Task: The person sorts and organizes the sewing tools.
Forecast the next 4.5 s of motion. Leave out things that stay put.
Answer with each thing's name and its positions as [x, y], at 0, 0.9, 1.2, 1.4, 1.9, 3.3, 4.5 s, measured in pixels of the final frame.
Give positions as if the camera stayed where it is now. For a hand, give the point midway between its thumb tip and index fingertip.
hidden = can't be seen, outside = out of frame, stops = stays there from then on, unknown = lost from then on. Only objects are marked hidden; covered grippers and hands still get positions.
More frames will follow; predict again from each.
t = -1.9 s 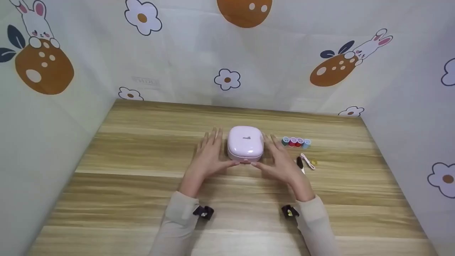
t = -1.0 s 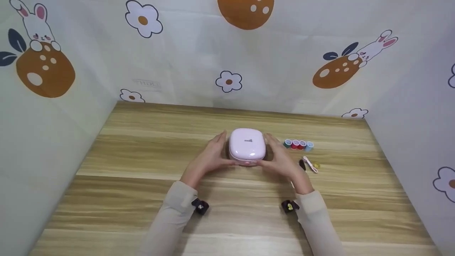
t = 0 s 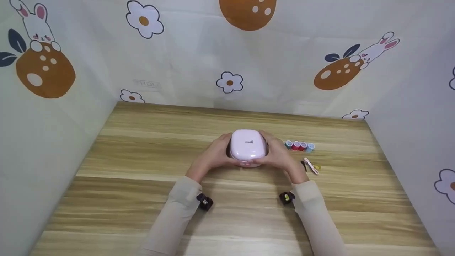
right hand: [253, 148] [252, 148] [252, 147] [253, 147] [252, 148] [256, 143] [259, 127]

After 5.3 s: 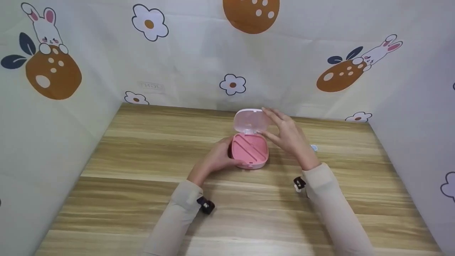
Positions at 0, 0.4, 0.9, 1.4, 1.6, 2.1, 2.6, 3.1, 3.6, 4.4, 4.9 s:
pink divider tray: [250, 149] [250, 149] [250, 149] [250, 149] [250, 149] [250, 149] [250, 149] [250, 149] [248, 149] [254, 144] [265, 140]
right hand: [259, 122] [258, 118] [256, 115] [256, 115] [256, 116] [257, 127] [252, 142] [248, 151] [248, 152] [254, 147] [266, 143]

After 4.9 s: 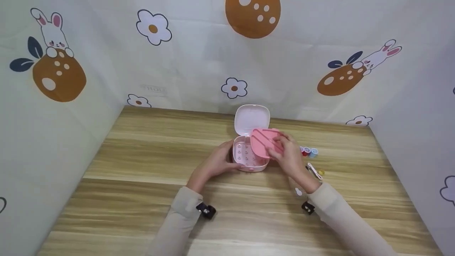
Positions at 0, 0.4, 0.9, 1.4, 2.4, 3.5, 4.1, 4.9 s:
pink divider tray: [267, 143] [276, 141] [292, 139] [303, 140] [325, 141] [334, 149] [334, 152] [334, 153]
right hand: [267, 146] [277, 144] [294, 140] [306, 141] [327, 144] [338, 151] [338, 154] [338, 155]

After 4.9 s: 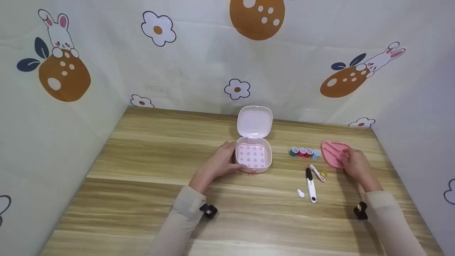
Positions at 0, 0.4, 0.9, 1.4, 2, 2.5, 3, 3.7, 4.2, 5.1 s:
light blue thread spool: [316, 154] [316, 154] [316, 154] [316, 154] [316, 154] [316, 154] [318, 153] [318, 146] [309, 144] [289, 141]
right hand: [340, 156] [339, 153] [330, 151] [319, 154] [318, 156] [316, 156] [319, 154] [320, 148] [310, 145] [289, 142]

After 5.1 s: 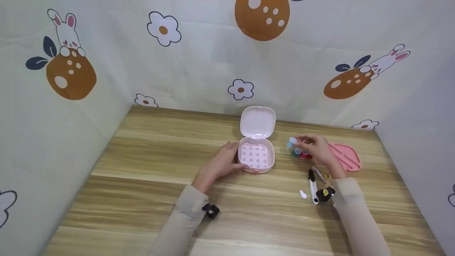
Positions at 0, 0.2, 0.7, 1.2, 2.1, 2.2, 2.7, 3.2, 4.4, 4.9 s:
light blue thread spool: [291, 142] [287, 142] [280, 141] [274, 141] [266, 143] [266, 143] [266, 145] stops
right hand: [292, 143] [288, 142] [281, 142] [274, 142] [266, 144] [265, 144] [265, 146] [264, 147] [264, 147] [267, 146]

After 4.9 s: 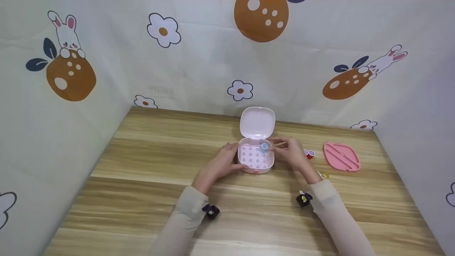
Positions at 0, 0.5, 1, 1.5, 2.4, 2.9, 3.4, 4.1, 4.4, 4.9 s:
red thread spool: [311, 154] [311, 154] [311, 154] [311, 154] [311, 154] [311, 154] [311, 154] [313, 151] [312, 147] [308, 143]
right hand: [267, 146] [276, 146] [286, 146] [298, 147] [310, 150] [310, 155] [310, 157] [312, 152] [312, 149] [307, 144]

